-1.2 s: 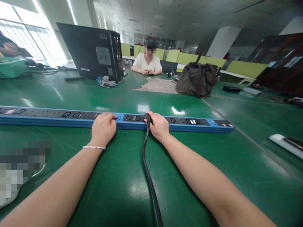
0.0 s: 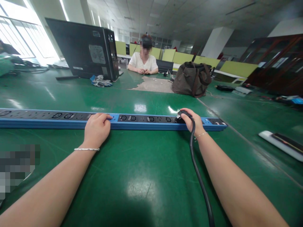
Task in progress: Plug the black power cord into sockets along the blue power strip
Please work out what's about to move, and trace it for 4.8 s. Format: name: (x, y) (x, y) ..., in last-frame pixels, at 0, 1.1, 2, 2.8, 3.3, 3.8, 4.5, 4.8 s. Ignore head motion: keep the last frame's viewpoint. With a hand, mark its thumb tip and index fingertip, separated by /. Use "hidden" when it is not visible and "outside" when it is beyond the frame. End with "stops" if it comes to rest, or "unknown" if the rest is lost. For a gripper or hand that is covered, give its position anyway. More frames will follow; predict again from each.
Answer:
black power cord with plug: (194, 161) (186, 166) (186, 165) (211, 163) (222, 166) (219, 166) (217, 165) (216, 164)
right hand: (182, 115)/(180, 112) (177, 122)/(175, 115) (176, 120)/(176, 114) (202, 113)/(197, 111) (204, 117)/(200, 115) (201, 118)/(197, 116) stops

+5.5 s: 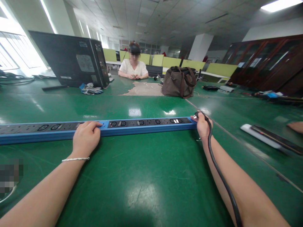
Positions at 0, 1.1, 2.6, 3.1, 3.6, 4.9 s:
black power cord with plug: (213, 159) (215, 161) (216, 162) hidden hidden (210, 164)
right hand: (200, 113)/(195, 112) (194, 117)/(193, 115) (202, 115)/(197, 115) unknown

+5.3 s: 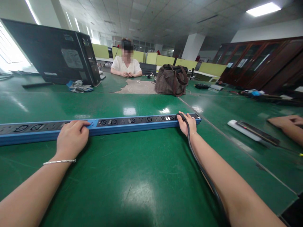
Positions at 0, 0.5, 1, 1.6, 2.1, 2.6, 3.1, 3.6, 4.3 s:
black power cord with plug: (196, 159) (197, 160) (209, 155) (194, 157) (180, 156) (173, 160) (171, 155) (168, 151) (167, 153)
left hand: (85, 126)/(89, 124) (85, 126)/(89, 124) (85, 126)/(89, 124) (85, 126)/(90, 123) (85, 126)/(90, 123) (86, 126)/(90, 123) (85, 126)/(91, 123) (85, 126)/(91, 124) (113, 132)/(111, 120)
right hand: (178, 116)/(179, 112) (178, 117)/(177, 113) (194, 109)/(187, 109) (172, 112)/(168, 114) (158, 113)/(158, 113) (157, 117)/(158, 114) (157, 118)/(157, 114) (156, 119)/(158, 113) (156, 118)/(156, 115)

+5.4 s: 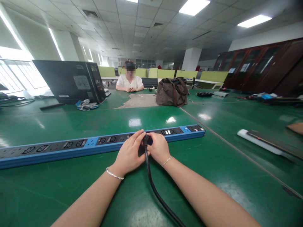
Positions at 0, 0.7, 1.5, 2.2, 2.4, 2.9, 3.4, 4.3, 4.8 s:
black power cord with plug: (150, 175) (105, 171) (114, 176) (114, 178) (118, 180) (117, 179) (117, 178) (122, 182) (121, 183)
left hand: (147, 151)/(146, 134) (117, 129)/(114, 129) (122, 136)/(122, 134) (121, 137)/(121, 135) (123, 138)/(124, 134) (125, 138)/(125, 136) (124, 141)/(124, 138) (124, 143)/(126, 139) (122, 141)/(125, 137)
right hand: (144, 141)/(145, 137) (149, 138)/(149, 129) (149, 138)/(147, 132) stops

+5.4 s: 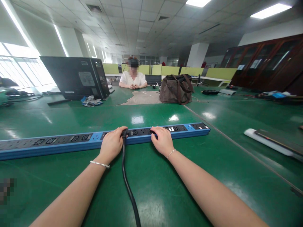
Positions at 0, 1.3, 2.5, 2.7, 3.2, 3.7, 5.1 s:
black power cord with plug: (125, 175) hidden (76, 182) (80, 182) (82, 182) (81, 179) (39, 188)

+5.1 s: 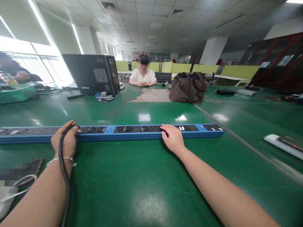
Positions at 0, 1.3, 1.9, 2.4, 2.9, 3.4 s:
black power cord with plug: (63, 169) (67, 171) (67, 168) (68, 168) (61, 164) (87, 166)
left hand: (78, 126)/(74, 121) (83, 129)/(81, 123) (82, 126)/(79, 125) (81, 127)/(80, 125) (68, 123)/(65, 119) (106, 124)/(107, 120)

